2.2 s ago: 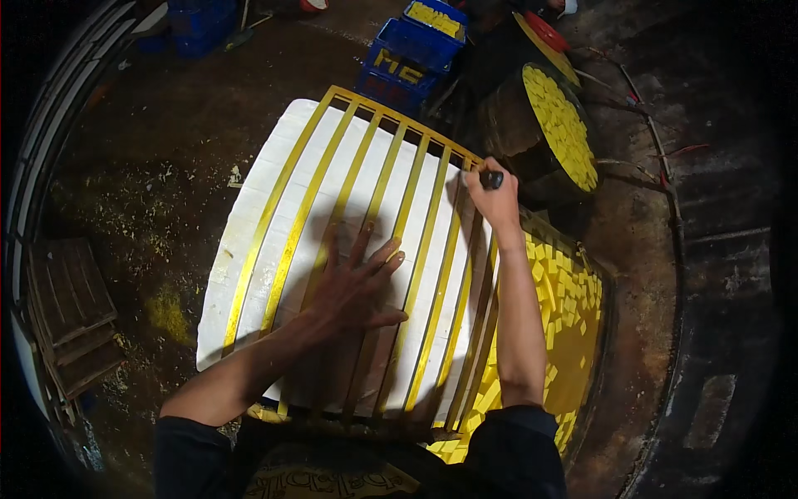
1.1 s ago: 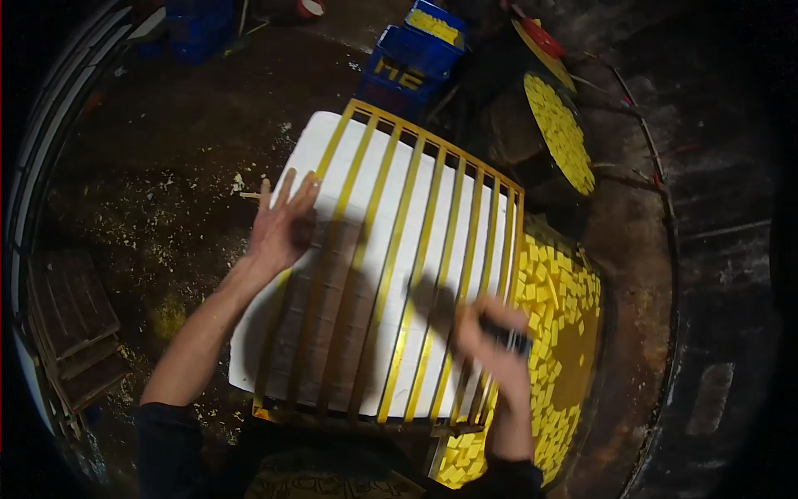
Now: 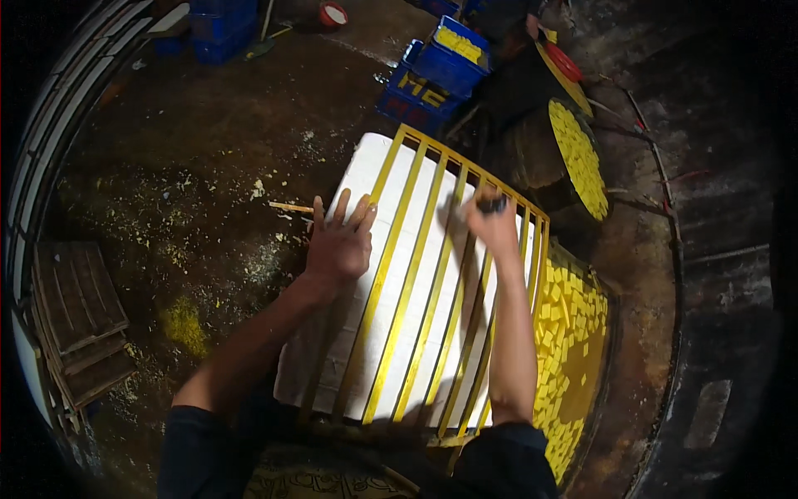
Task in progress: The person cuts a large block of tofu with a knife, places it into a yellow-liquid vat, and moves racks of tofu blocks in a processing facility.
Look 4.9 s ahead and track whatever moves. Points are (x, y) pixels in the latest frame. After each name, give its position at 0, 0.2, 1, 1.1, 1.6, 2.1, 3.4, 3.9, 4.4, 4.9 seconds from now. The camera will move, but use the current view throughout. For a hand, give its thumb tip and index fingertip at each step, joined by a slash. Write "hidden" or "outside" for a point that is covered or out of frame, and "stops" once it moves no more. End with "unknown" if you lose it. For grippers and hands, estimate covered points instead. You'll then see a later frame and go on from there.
black-handled knife: (491, 205) (428, 425) (407, 425) (454, 363) (425, 225) (439, 179) (337, 457) hidden hidden hidden
yellow slatted cutting guide: (430, 281) (430, 281) (430, 281) (430, 281) (430, 281) (430, 281) (430, 281) (432, 310) (451, 309) (350, 492)
left hand: (364, 237)/(370, 209) (373, 238)/(380, 208) (375, 241)/(379, 210) (374, 241)/(378, 210) (365, 240)/(369, 208) (370, 239)/(373, 212) (330, 379)/(335, 319) (374, 271)/(378, 255) (468, 171)/(455, 164) (264, 462)/(279, 459)
right hand: (468, 202)/(474, 207) (420, 414)/(419, 409) (389, 425)/(396, 419) (416, 360)/(420, 354) (397, 223)/(404, 230) (419, 172)/(426, 182) (327, 444)/(332, 442) (294, 415)/(312, 411) (366, 457)/(362, 455) (311, 471)/(322, 466)

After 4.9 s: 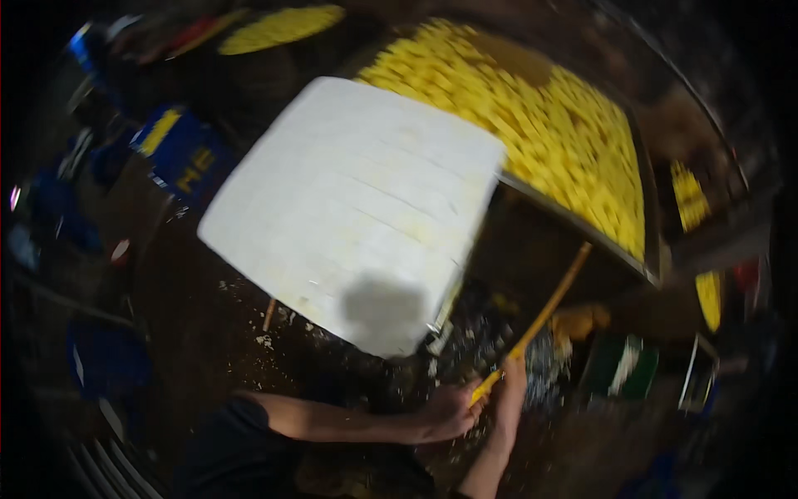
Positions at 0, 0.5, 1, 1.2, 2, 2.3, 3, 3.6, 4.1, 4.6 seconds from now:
yellow slatted cutting guide: (534, 327) (481, 366) hidden hidden hidden (431, 309) stops
white tofu slab scored into squares: (362, 206) (362, 206) (368, 216) (377, 222) (389, 199) (430, 162) (464, 155) (493, 131) hidden hidden
stained wooden board with battens: hidden hidden hidden hidden hidden hidden (424, 163) (478, 126) (480, 100) (448, 81)
left hand: (480, 403)/(483, 387) (367, 399)/(368, 376) (227, 306)/(227, 295) (210, 263)/(214, 259) (230, 210)/(242, 201) (279, 148)/(300, 142) (336, 101)/(362, 111) (309, 167)/(293, 160) (311, 177)/(298, 155) (310, 182)/(301, 163)
right hand: (504, 358)/(508, 345) (471, 371)/(472, 367) (393, 360)/(418, 355) (401, 364)/(426, 363) (433, 340)/(432, 313) (499, 274)/(496, 251) (536, 212)/(537, 201) (563, 109)/(562, 110) (493, 68)/(499, 75) (437, 61)/(452, 50)

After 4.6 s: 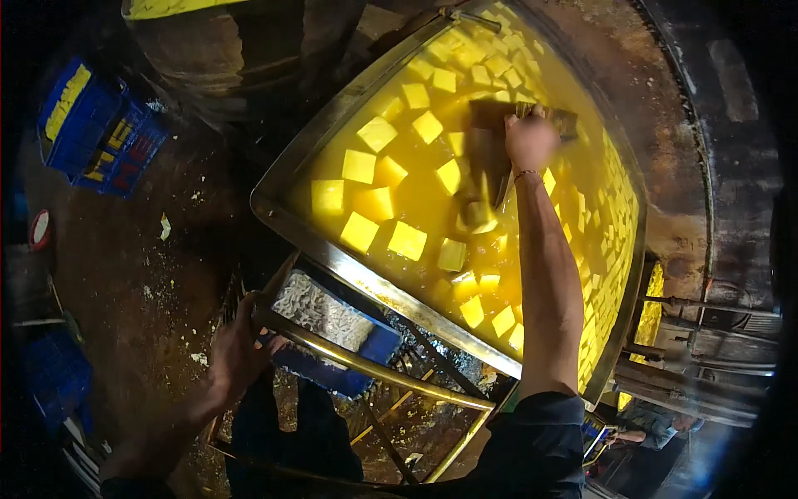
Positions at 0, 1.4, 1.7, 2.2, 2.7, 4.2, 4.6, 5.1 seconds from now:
stained wooden board with battens: (509, 162) (429, 481) (417, 427) outside outside outside outside outside
left hand: (278, 342)/(256, 295) (265, 469)/(309, 466) (290, 451)/(290, 434) outside/(228, 489) outside outside outside outside
right hand: (510, 123)/(538, 113) outside (496, 451)/(499, 445) outside outside outside outside outside

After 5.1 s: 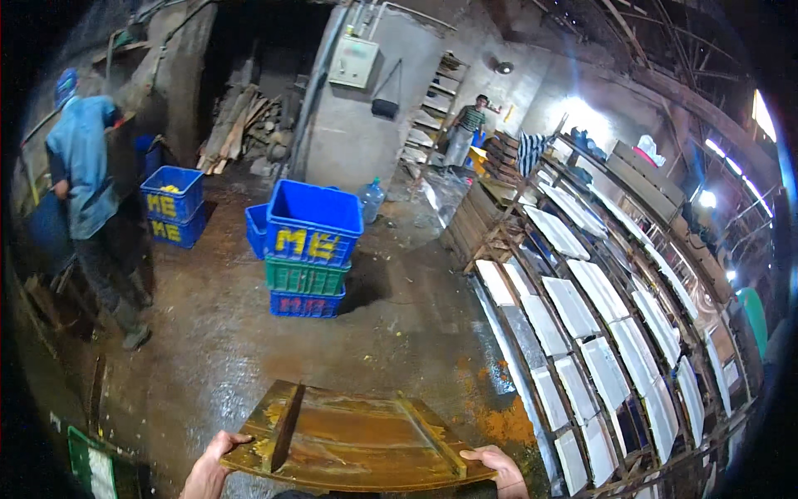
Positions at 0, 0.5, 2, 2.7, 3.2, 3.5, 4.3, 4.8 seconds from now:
stained wooden board with battens: (355, 439) (423, 291) (460, 155) (473, 138) hidden hidden hidden hidden
left hand: (244, 435)/(254, 434) (358, 273)/(363, 280) (460, 128)/(459, 129) (469, 119)/(469, 120) (444, 181)/(447, 185) (448, 198)/(447, 202) (471, 303)/(471, 318) (474, 340)/(472, 339)
right hand: (459, 453)/(466, 463) (490, 311)/(487, 319) (463, 193)/(459, 193) (471, 159)/(470, 162) (418, 214)/(415, 220) (383, 217)/(381, 222) (390, 276)/(383, 283) (345, 361)/(338, 371)

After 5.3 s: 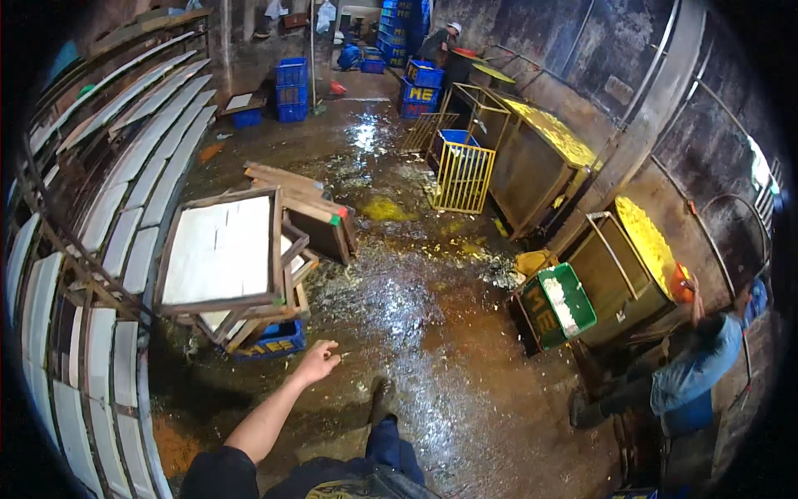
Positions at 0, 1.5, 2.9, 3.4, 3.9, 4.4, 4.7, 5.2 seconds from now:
uncut white tofu slab on a board: hidden (146, 139) (146, 139) (140, 138) (151, 159) (141, 147) (169, 154) (238, 126)
left hand: (332, 361)/(329, 348) (335, 196)/(328, 203) (231, 167)/(231, 175) (134, 129)/(129, 134) (133, 133)/(128, 140) (146, 123)/(139, 132) (183, 105)/(181, 114) (264, 82)/(265, 80)
right hand: (465, 493)/(465, 493) (386, 118)/(387, 122) (169, 99)/(167, 99) (158, 99)/(157, 102) (145, 106)/(145, 112) (145, 103)/(144, 112) (148, 112)/(146, 122) (192, 96)/(199, 100)

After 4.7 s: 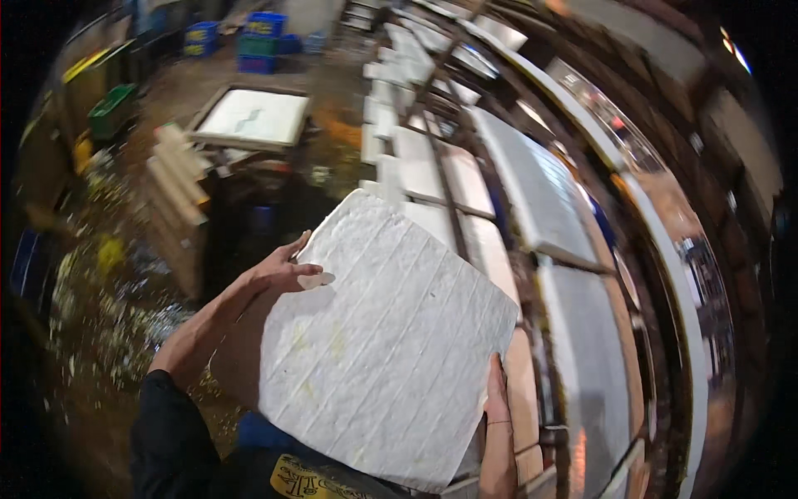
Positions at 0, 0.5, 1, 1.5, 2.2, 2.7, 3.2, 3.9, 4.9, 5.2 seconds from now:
uncut white tofu slab on a board: (380, 337) (169, 286) (53, 250) hidden hidden hidden hidden hidden hidden hidden
left hand: (318, 272)/(312, 240) (89, 302)/(83, 281) unknown
right hand: (496, 355)/(488, 356) (265, 204)/(246, 204) (83, 130)/(76, 144) (46, 126)/(44, 132) unknown

